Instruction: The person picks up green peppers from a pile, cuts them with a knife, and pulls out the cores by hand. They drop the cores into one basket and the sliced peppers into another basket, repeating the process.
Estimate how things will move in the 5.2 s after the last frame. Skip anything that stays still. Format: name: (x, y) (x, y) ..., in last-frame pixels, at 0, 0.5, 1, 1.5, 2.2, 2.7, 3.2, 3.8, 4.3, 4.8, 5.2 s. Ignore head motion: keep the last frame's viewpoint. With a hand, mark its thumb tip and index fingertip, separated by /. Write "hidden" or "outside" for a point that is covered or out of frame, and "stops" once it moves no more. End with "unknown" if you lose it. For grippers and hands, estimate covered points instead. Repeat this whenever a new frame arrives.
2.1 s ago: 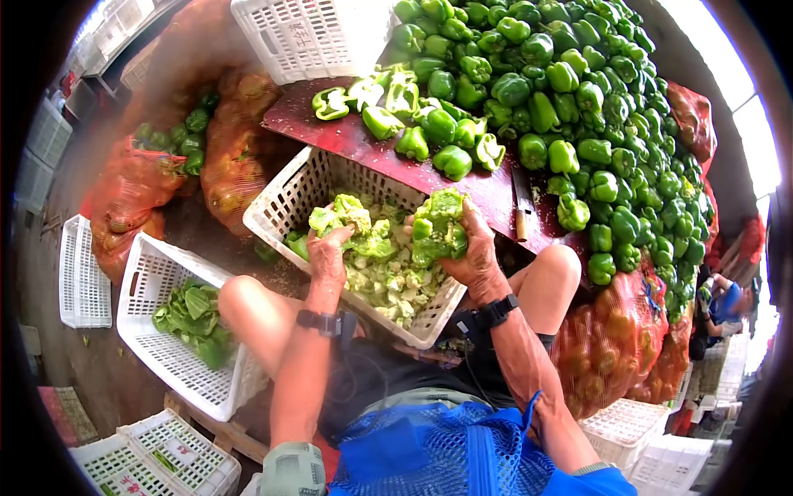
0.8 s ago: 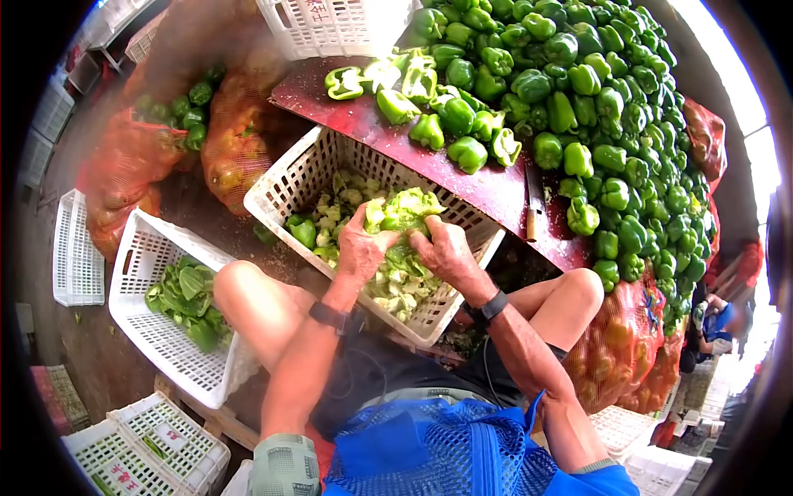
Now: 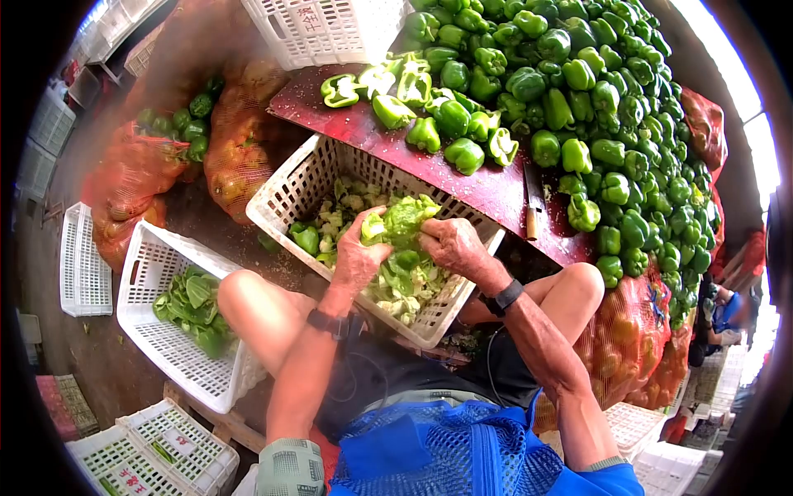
bunch of torn green pepper pieces: (404, 221) (385, 225) (357, 221) (389, 223) (379, 225) (229, 210) hidden hidden hidden hidden hidden
torn green pepper pieces: hidden hidden hidden hidden hidden (357, 194) (376, 207) (344, 204) (364, 208) (359, 210) (368, 212)
left hand: (389, 243)/(389, 207) (388, 238)/(380, 199) (357, 220)/(343, 191) (381, 233)/(383, 199) (385, 235)/(377, 200) (341, 201)/(350, 191) (375, 212)/(382, 189) (341, 205)/(359, 191) (360, 208)/(377, 195) (353, 219)/(351, 184) (365, 213)/(359, 193)
right hand: (426, 233)/(433, 233) (410, 249)/(403, 243) (407, 221)/(398, 204) (397, 237)/(403, 222) (398, 243)/(400, 234) (277, 234)/(267, 208) (398, 215)/(408, 203) (410, 212)/(423, 202) (392, 252)/(387, 244) (435, 272)/(424, 271) (453, 274)/(441, 269)

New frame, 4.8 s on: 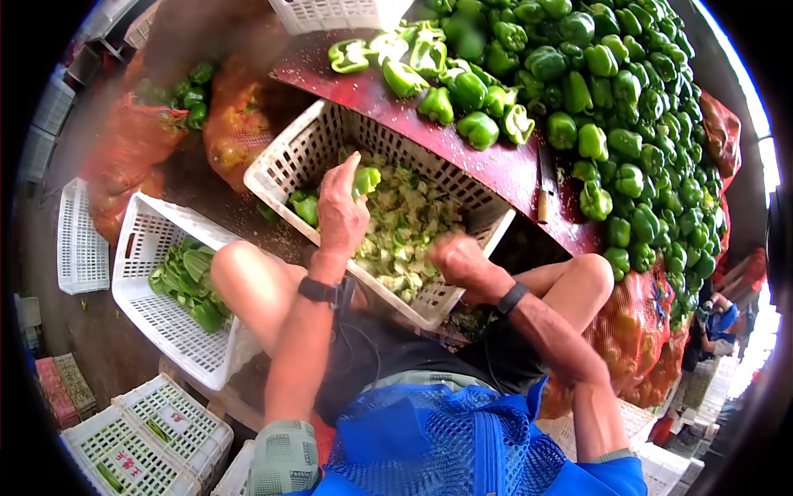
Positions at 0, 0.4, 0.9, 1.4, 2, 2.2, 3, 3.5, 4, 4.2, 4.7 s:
torn green pepper pieces: (364, 181) (374, 184) (376, 181) (389, 249) (390, 210) (399, 216) (397, 201) (394, 200) (392, 217) (324, 179) hidden
left hand: (357, 190)/(357, 153) (371, 184)/(365, 163) (363, 172)/(370, 156) (386, 249)/(401, 237) (379, 215)/(389, 197) (385, 212)/(393, 197) (384, 205)/(391, 181) (390, 209)/(389, 183) (390, 219)/(401, 198) (320, 190)/(325, 162) (150, 252)/(142, 236)
right hand: (442, 250)/(430, 248) (459, 253)/(448, 247) (451, 216)/(440, 202) (480, 203)/(472, 189) (478, 196)/(468, 186) (442, 215)/(435, 214) (435, 208)/(439, 210) (427, 207)/(430, 209) (417, 212)/(409, 204) (435, 206)/(429, 199) (524, 160)/(523, 161)

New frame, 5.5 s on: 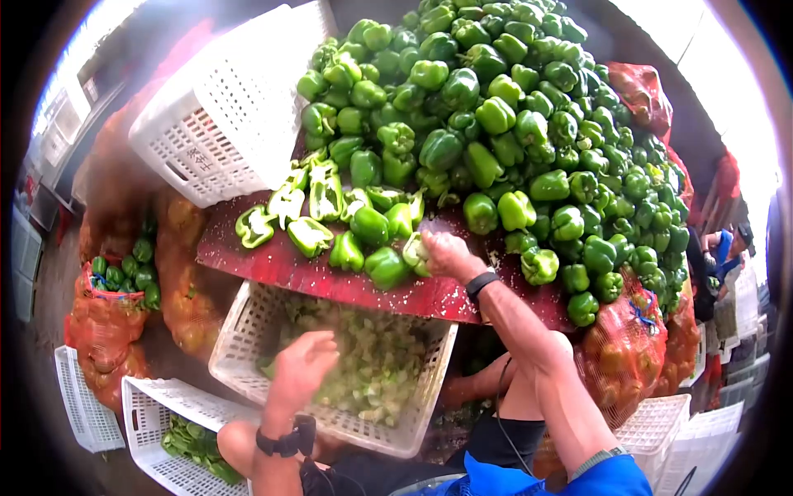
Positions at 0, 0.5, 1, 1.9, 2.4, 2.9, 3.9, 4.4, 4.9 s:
green pepper half with pale core: (418, 253) (349, 328) (351, 333) (356, 340) (337, 331) (320, 323) (425, 272) (166, 449) hidden
left hand: (332, 354)/(329, 334) (329, 310)/(345, 296) (336, 316)/(348, 316) (341, 320)/(349, 309) (315, 313)/(321, 297) (292, 310)/(306, 292) (379, 346)/(373, 337) (367, 366)/(365, 362) (361, 354)/(353, 342)
right hand: (423, 248)/(425, 235) (366, 330)/(369, 322) (350, 351)/(348, 325) (366, 319)/(360, 312) (387, 286)/(374, 289) (369, 317)/(359, 298) (426, 277)/(426, 258) (291, 311)/(291, 284) (373, 284)/(377, 257)

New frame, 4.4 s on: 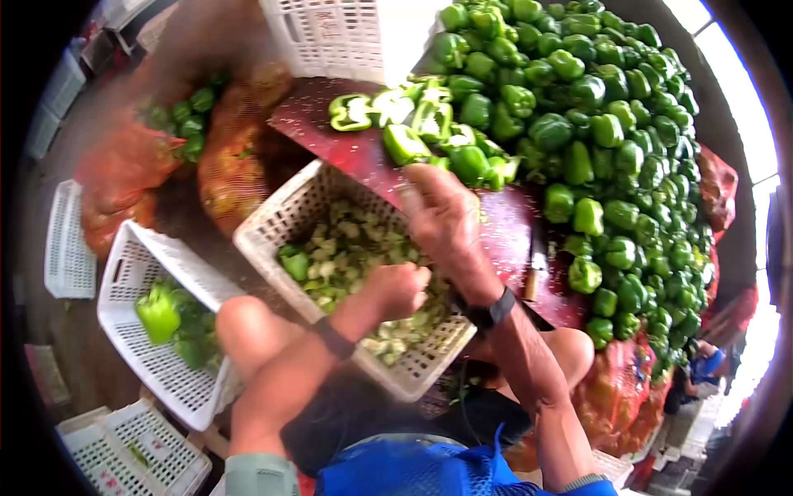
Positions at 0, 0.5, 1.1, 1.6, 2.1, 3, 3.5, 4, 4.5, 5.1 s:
rounded green pepper half: (461, 210) (459, 209) (429, 249) (431, 237) (428, 246) (453, 235) (461, 226) (147, 298) hidden hidden
lobed bright green pepper half: (435, 175) (435, 175) (435, 175) (435, 175) (435, 175) (435, 175) (435, 175) (435, 175) (431, 183) (431, 228)
left hand: (419, 293)/(419, 287) (422, 278)/(417, 263) (424, 235)/(424, 228) (434, 237)/(427, 224) (435, 240)/(438, 224) (443, 237)/(445, 217) (426, 285)/(415, 279) (390, 295)/(389, 283) (396, 287)/(393, 276) (399, 213)/(413, 215)
right hand: (401, 200)/(410, 174) (455, 216)/(468, 194) (441, 236)/(426, 241) (432, 246)/(448, 229) (448, 243)/(444, 222) (473, 227)/(460, 212) (469, 221)/(467, 200) (370, 181)/(374, 164) (438, 194)/(433, 165) (452, 231)/(438, 212)

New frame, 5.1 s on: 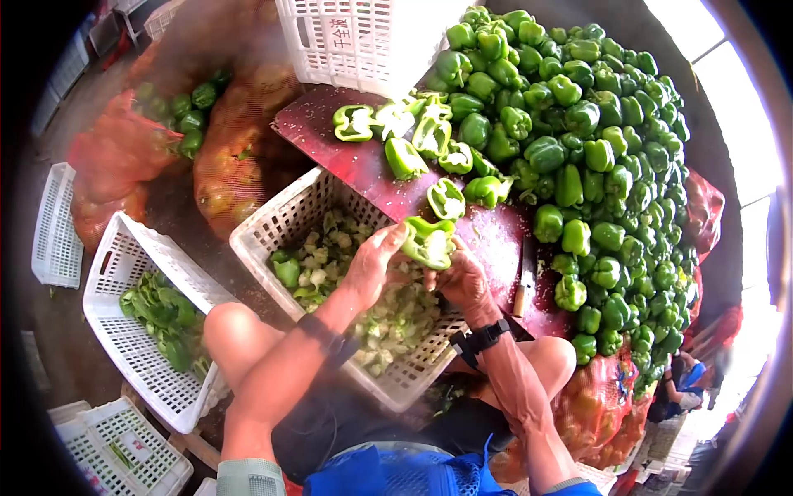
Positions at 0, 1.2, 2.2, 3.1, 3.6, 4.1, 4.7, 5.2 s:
lobed bright green pepper half: (428, 242) (409, 253) (398, 242) (395, 240) (425, 247) (463, 245) (149, 331) hidden
left hand: (400, 226)/(412, 229) (419, 252)/(413, 238) (381, 214)/(399, 202) (384, 217)/(397, 209) (423, 237)/(429, 244) (413, 279)/(408, 283) (383, 308)/(384, 302) (405, 282)/(401, 272)
right hand: (448, 247)/(435, 227) (404, 262)/(423, 256) (413, 265)/(413, 240) (440, 256)/(437, 255) (427, 258)/(447, 222) (460, 247)/(472, 230) (431, 190)/(436, 185) (446, 207)/(456, 206)

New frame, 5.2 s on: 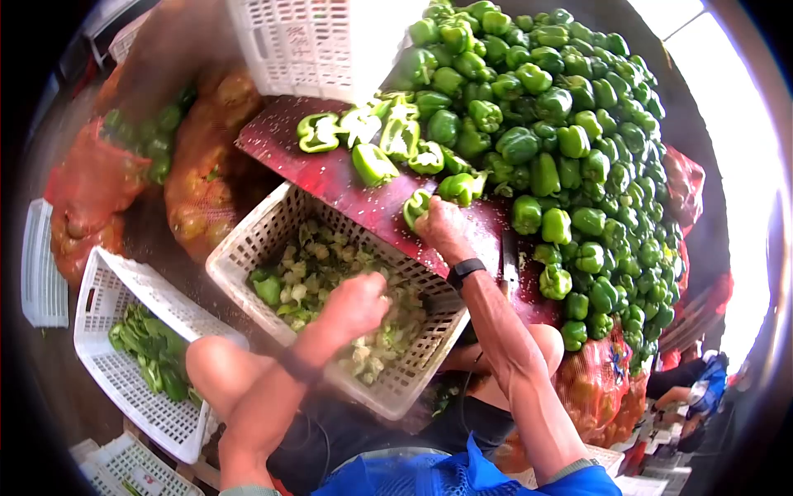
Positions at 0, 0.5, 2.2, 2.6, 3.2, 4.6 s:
dark green pepper half: (418, 210) (373, 270) (438, 222) (348, 204) hidden hidden
long light green pepper half: (373, 164) (373, 164) (373, 164) (373, 164) (373, 164) (379, 240)
left hand: (385, 293)/(380, 283) (385, 266)/(387, 263) (379, 250)/(374, 236) (367, 327)/(368, 320) (354, 319)/(351, 309) (405, 254)/(390, 220)
right hand: (420, 210)/(430, 207) (380, 294)/(383, 281) (436, 223)/(453, 197) (333, 213)/(339, 196) (383, 150)/(396, 159) (410, 246)/(393, 243)

